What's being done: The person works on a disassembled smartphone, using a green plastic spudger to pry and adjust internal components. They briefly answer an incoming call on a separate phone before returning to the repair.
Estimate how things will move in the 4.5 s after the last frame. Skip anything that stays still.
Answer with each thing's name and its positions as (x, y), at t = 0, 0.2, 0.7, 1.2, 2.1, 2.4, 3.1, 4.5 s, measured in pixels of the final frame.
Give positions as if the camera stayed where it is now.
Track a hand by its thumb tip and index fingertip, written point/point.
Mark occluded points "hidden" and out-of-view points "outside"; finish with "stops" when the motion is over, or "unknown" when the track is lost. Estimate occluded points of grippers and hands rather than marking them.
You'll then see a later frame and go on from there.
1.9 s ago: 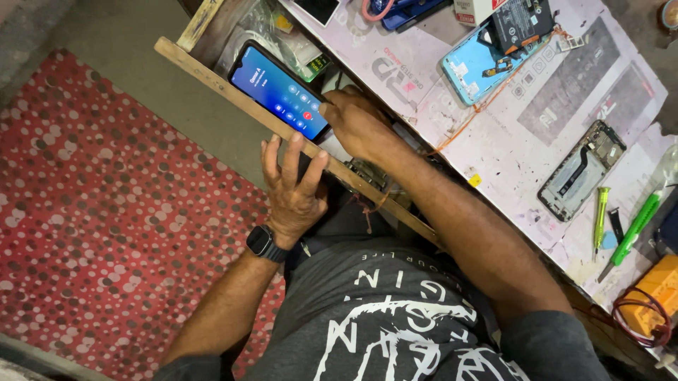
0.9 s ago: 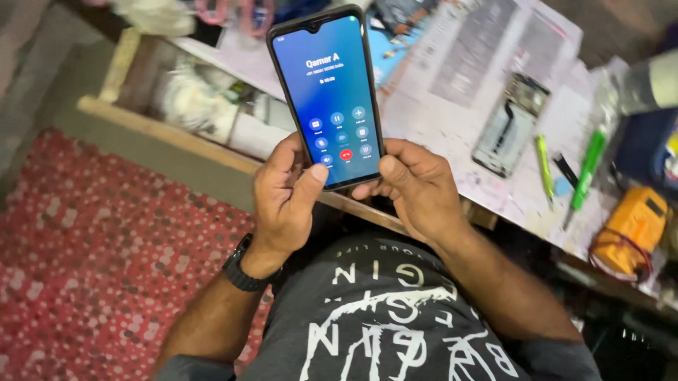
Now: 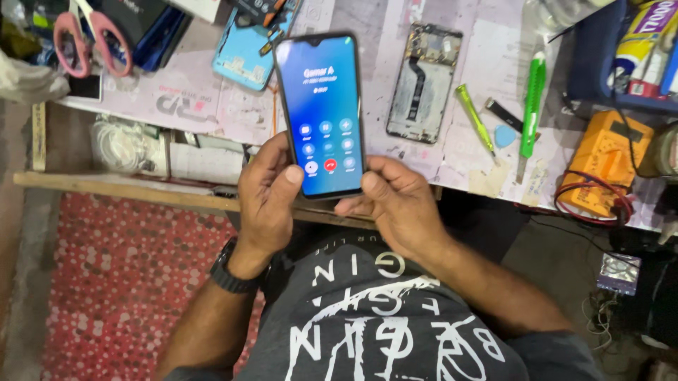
black-cased smartphone with call screen: (321, 115) (323, 130) (349, 123) (351, 97) (351, 61) (354, 46) stops
yellow-green screwdriver-like pry tool: (476, 121) (476, 121) (476, 121) (476, 121) (485, 113) (555, 95) (474, 61) (515, 95)
left hand: (298, 170)/(308, 136) (321, 195)/(297, 126) (321, 199)/(311, 132) (320, 177)/(301, 126) (348, 159)/(304, 112) (370, 174)/(344, 139) (406, 160)/(411, 136) (393, 167)/(391, 143)
right hand: (371, 178)/(349, 166) (366, 182)/(347, 175) (371, 184)/(357, 178) (360, 197)/(363, 155) (495, 136)/(497, 106) (533, 110)/(526, 108) (464, 72)/(474, 33) (506, 112)/(515, 108)

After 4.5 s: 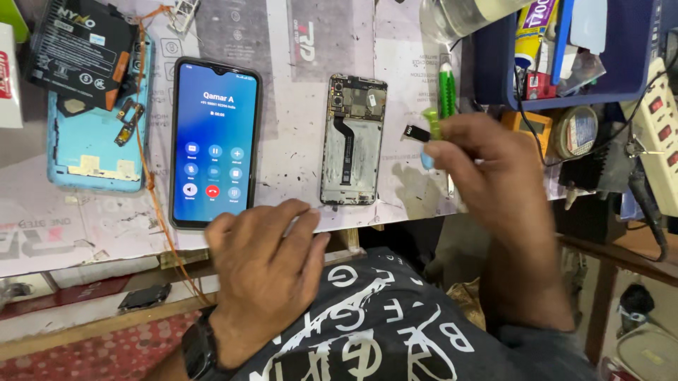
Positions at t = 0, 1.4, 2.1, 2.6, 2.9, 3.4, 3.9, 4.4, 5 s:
yellow-green screwdriver-like pry tool: (433, 125) (403, 102) (407, 87) (450, 97) (454, 94) (424, 90) (425, 103) (421, 89) (416, 94)
disassembled phone with exposed circuit board: (354, 140) (368, 143) (372, 143) (383, 147) (382, 153) (368, 159) (365, 167) stops
small black plastic bracket: hidden (374, 84) (375, 85) (412, 96) (401, 103) (379, 104) (377, 114) (376, 102) (373, 106)
left hand: (322, 237)/(312, 214) (341, 215)/(348, 197) (341, 216)/(347, 194) (339, 216)/(347, 196) (344, 219)/(348, 205) (271, 202)/(240, 166) (283, 208)/(255, 175) (257, 225)/(202, 180) (240, 243)/(193, 190)
right hand: (428, 145)/(436, 136) (394, 123)/(391, 78) (389, 111)/(394, 70) (422, 113)/(410, 93) (418, 119)/(403, 101) (392, 117)/(381, 102) (390, 128)/(379, 110) (391, 114)/(387, 102) (386, 115)/(388, 100)

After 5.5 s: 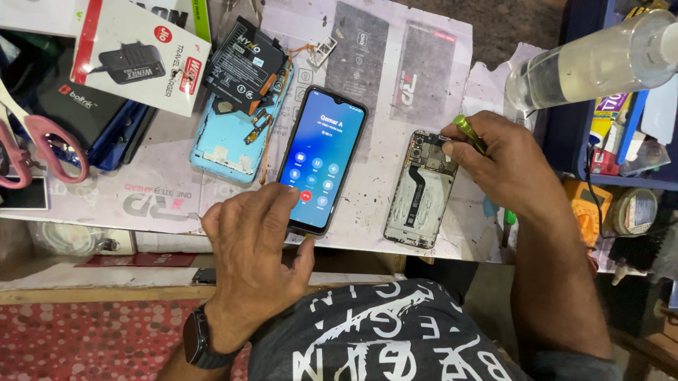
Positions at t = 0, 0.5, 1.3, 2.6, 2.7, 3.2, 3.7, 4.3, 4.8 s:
yellow-green screwdriver-like pry tool: (470, 133) (464, 126) (473, 137) (518, 170) (510, 163) (517, 143) (470, 156) (467, 183) (459, 182)
disassembled phone with exposed circuit board: (421, 190) (412, 179) (419, 177) (424, 215) (424, 217) (417, 196) (425, 201) stops
small black plastic bracket: (434, 139) (429, 129) (439, 128) (431, 162) (430, 160) (425, 144) (434, 145) (445, 146) (445, 146)
left hand: (308, 238)/(291, 185) (378, 253)/(385, 227) (391, 237)/(400, 227) (431, 185)/(426, 161) (430, 185)/(427, 159) (416, 179)/(402, 135) (368, 110)/(366, 85) (333, 50)/(327, 25) (390, 37)/(394, 7)
right hand: (447, 150)/(451, 137) (447, 146)/(454, 127) (447, 155)/(462, 127) (505, 174)/(557, 147) (499, 171)/(568, 145) (514, 150)/(580, 133) (486, 155)/(526, 127) (436, 196)/(453, 155) (499, 171)/(497, 166)

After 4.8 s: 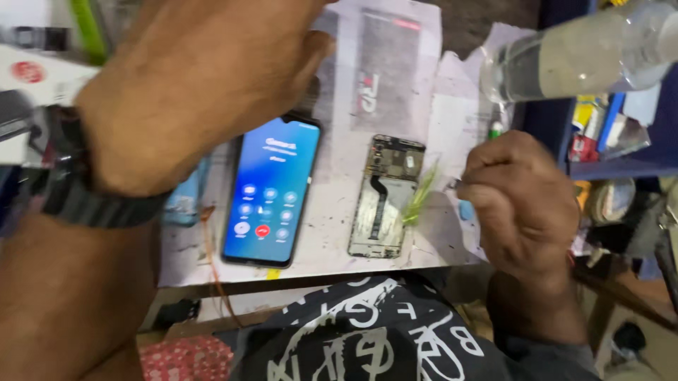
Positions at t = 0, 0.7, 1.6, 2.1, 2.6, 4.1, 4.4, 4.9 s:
yellow-green screwdriver-like pry tool: (421, 195) (429, 229) (482, 149) (460, 141) (463, 138) (455, 137) stops
left hand: (320, 42)/(320, 6) (302, 43)/(279, 32) (372, 135)/(356, 115) (365, 112)/(359, 115) (363, 87)/(354, 79) (372, 135)/(364, 128) (375, 138)/(364, 130) (378, 141)/(364, 128)
right hand: (462, 181)/(460, 174) (442, 249)/(423, 221) (455, 153)/(548, 123) (449, 145)/(507, 120) (458, 140)/(516, 116) (449, 141)/(508, 118) stops

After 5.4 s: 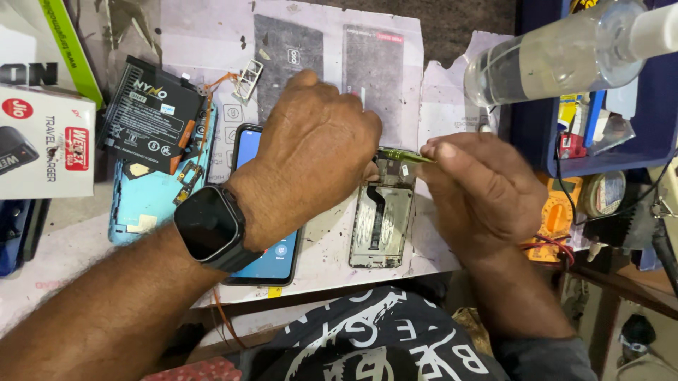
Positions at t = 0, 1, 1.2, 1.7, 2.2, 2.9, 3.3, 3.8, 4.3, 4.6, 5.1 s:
yellow-green screwdriver-like pry tool: (413, 157) (409, 151) (410, 159) (405, 152) (411, 142) (416, 153) (419, 156) (422, 154) (425, 150) (427, 159) (435, 143)
left hand: (368, 166)/(350, 147) (375, 176)/(352, 138) (374, 176)/(352, 140) (371, 171)/(350, 139) (359, 125)/(368, 134) (348, 96)/(358, 100) (349, 81)/(351, 78) (359, 84)/(347, 74) (353, 82)/(350, 75) (353, 89)/(346, 80) (355, 91)/(352, 81)
right hand: (420, 159)/(442, 146) (417, 162)/(438, 145) (418, 165)/(429, 150) (422, 154)/(442, 139) (415, 147)/(435, 129) (428, 159)/(445, 141) (435, 162)/(459, 143) (439, 164)/(461, 143) (423, 154)/(453, 131) (419, 161)/(452, 137) (438, 147)/(473, 119)

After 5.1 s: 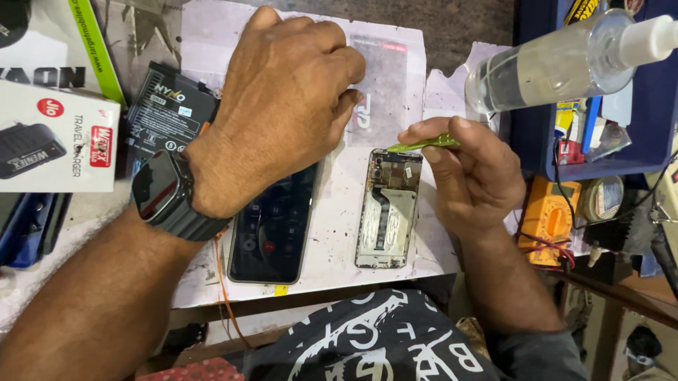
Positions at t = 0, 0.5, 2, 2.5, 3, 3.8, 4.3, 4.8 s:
yellow-green screwdriver-like pry tool: (426, 144) (451, 129) (412, 163) (424, 194) (209, 239) (502, 201) (527, 212) (429, 221)
disassembled phone with exposed circuit board: (389, 208) (389, 208) (389, 208) (389, 208) (389, 208) (379, 208) (378, 226) (367, 224)
small black plastic bracket: (397, 157) (397, 157) (377, 151) (355, 173) (163, 222) (173, 193) stops
left hand: (351, 96)/(348, 86) (356, 130)/(368, 122) (110, 244)/(118, 238) (115, 237)/(121, 232) outside (352, 168)/(356, 156) (371, 209)/(368, 167) (365, 204)/(367, 161)
right hand: (430, 148)/(460, 119) (461, 135)/(505, 107) (403, 157)/(400, 148) (375, 178)/(377, 175) (195, 223)/(178, 221) (495, 205)/(478, 191) (523, 211)/(491, 201) (422, 241)/(438, 201)

